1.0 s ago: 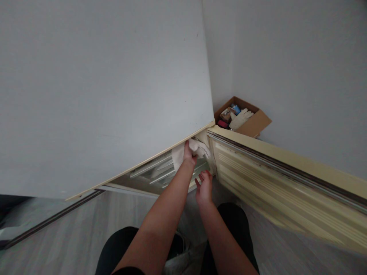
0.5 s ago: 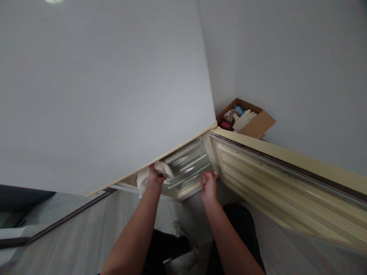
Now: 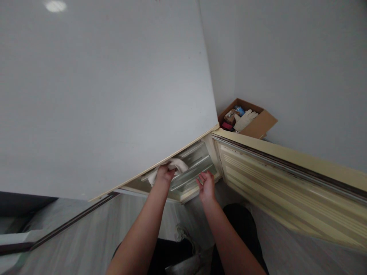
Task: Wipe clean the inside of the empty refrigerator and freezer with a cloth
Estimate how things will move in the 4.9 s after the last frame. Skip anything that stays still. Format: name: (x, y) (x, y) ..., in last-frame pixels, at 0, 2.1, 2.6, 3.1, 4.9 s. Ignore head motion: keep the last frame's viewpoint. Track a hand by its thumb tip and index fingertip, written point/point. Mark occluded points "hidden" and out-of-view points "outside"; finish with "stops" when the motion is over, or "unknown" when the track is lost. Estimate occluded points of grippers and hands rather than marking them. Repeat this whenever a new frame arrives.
white cleaning cloth: (171, 166) (196, 215) (153, 189) (182, 185) (182, 187)
white plastic freezer drawer: (190, 171) (191, 187) (193, 188) stops
left hand: (168, 158)/(168, 154) (192, 212)/(196, 206) (165, 197)/(165, 195) (178, 192)/(178, 190) (180, 207)/(180, 206)
right hand: (206, 174)/(207, 172) (199, 202)/(198, 200) (202, 205)/(199, 201) stops

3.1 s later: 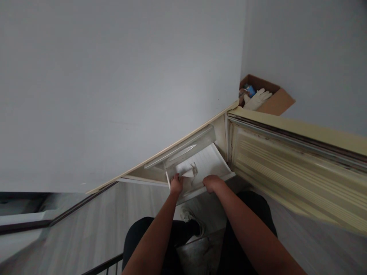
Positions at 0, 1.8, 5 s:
left hand: (183, 178)/(183, 177) (186, 193)/(186, 191) (193, 188)/(190, 173)

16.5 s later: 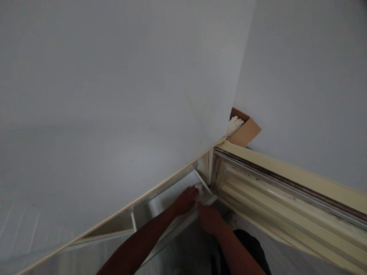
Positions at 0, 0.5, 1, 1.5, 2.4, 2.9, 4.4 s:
white cleaning cloth: (198, 192) (188, 203) (176, 218) (157, 241) hidden hidden (174, 216)
white plastic freezer drawer: (171, 207) (174, 211) (174, 213) (172, 208) (175, 206) (167, 206) (168, 194)
right hand: (202, 215)/(197, 203) (199, 218)/(198, 202) (197, 222)/(198, 203) (192, 216)/(195, 203) (192, 213)/(193, 200) (192, 213)/(192, 198) (183, 207)/(184, 192)

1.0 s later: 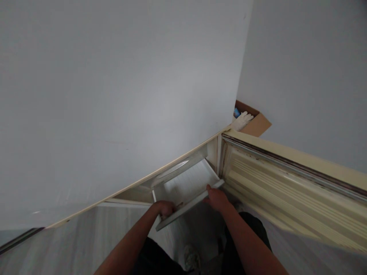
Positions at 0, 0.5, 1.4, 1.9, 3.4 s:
white cleaning cloth: (187, 197) (172, 211) hidden hidden (186, 194)
white plastic freezer drawer: (186, 190) (185, 186) (187, 185) (181, 184) (182, 176)
right hand: (205, 201)/(207, 187) (201, 195)/(204, 185) (201, 193)/(202, 184) (201, 193)/(202, 182) (194, 188)/(194, 177)

